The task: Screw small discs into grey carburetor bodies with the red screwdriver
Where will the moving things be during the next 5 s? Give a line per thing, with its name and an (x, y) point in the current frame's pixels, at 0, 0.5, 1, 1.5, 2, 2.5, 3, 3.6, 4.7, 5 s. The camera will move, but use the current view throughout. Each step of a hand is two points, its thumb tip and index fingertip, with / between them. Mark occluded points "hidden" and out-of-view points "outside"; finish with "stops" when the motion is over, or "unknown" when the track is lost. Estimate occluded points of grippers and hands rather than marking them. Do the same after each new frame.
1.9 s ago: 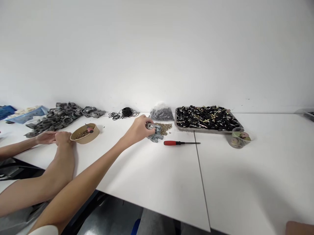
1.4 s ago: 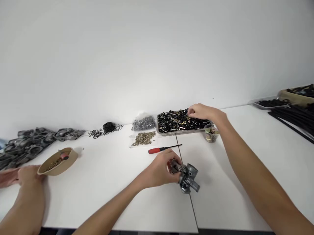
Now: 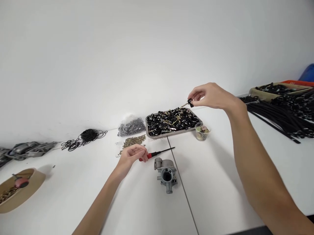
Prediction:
grey carburetor body: (166, 174) (166, 174) (166, 174) (166, 174) (166, 174) (166, 174) (162, 164) (161, 162) stops
brass shaft with black lever: (188, 103) (179, 109) (147, 151) (138, 148) (147, 152) (143, 151) (143, 151) (146, 151) stops
left hand: (146, 151)/(147, 152) (144, 148)/(144, 148) (147, 155)/(147, 145) (143, 147)/(138, 149) (149, 153)/(147, 147) (147, 149)/(143, 149) (146, 148)/(141, 149) (147, 149)/(142, 150) (147, 149)/(144, 147) (148, 150)/(144, 148)
right hand: (193, 103)/(189, 100) (183, 111)/(178, 109) (150, 151)/(143, 145) (147, 151)/(150, 153) (150, 159)/(152, 163) (154, 152)/(156, 158) (157, 150)/(155, 151) (159, 149)/(158, 148) (161, 147)/(159, 145) (161, 146)/(159, 145)

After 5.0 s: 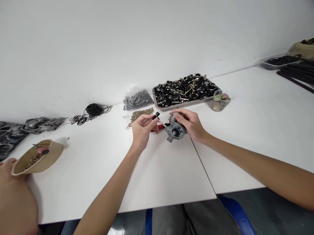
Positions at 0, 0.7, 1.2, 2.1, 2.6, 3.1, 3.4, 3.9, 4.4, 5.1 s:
grey carburetor body: (176, 129) (175, 128) (176, 125) (177, 132) (180, 157) stops
brass shaft with black lever: (158, 117) (158, 117) (170, 124) (168, 129) (172, 160) stops
red screwdriver: (161, 127) (161, 127) hidden hidden (165, 125) (141, 113) (127, 113) (128, 114) (125, 114) (126, 113)
left hand: (159, 118)/(154, 118) (159, 117)/(155, 117) (166, 124)/(168, 124) (162, 124)/(163, 123) (164, 129)/(164, 123) (141, 110)/(140, 112) (126, 106)/(124, 112) (127, 106)/(125, 112) (124, 105)/(122, 112) (124, 105)/(122, 112)
right hand: (174, 113)/(171, 114) (173, 115)/(170, 115) (176, 111)/(173, 111) (171, 117)/(168, 118) (164, 144)/(161, 148) (214, 91)/(216, 93) (218, 97)/(218, 96) (219, 94)/(220, 92) unknown

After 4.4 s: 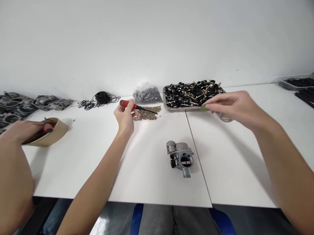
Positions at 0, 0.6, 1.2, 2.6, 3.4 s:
red screwdriver: (134, 106) (135, 106) (136, 106) (151, 110) (157, 106)
small brass disc: hidden (184, 137) (187, 160) (190, 160) (190, 160)
left hand: (136, 98)/(132, 104) (135, 98)/(132, 104) (136, 98)/(132, 105) (149, 101)/(149, 108) (163, 99)/(157, 101)

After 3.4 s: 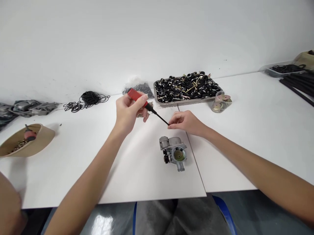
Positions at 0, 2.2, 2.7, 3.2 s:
grey carburetor body: (175, 152) (175, 152) (185, 151) (184, 151)
red screwdriver: (145, 103) (140, 88) (156, 98) (184, 115)
left hand: (150, 95)/(144, 97) (66, 30)/(139, 81) unknown
right hand: (168, 128)/(170, 126) (165, 146)/(158, 147) (199, 169)/(166, 136) (184, 147)/(165, 135)

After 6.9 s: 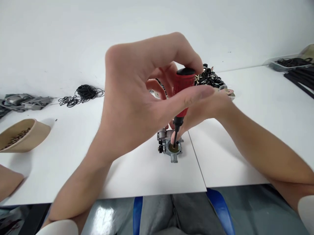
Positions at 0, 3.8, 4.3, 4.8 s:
grey carburetor body: (171, 145) (159, 149) (163, 146) (165, 146)
red screwdriver: (182, 104) (168, 109) (176, 113) (177, 113)
left hand: (206, 91)/(200, 88) (200, 99)/(190, 84) unknown

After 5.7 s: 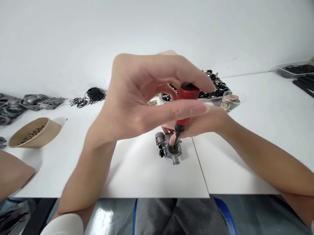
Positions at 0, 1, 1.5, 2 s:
red screwdriver: (183, 116) (175, 117) (175, 117) (171, 116)
left hand: (196, 105)/(220, 82) (189, 97)/(214, 87) (193, 98)/(206, 92) (193, 103)/(203, 79)

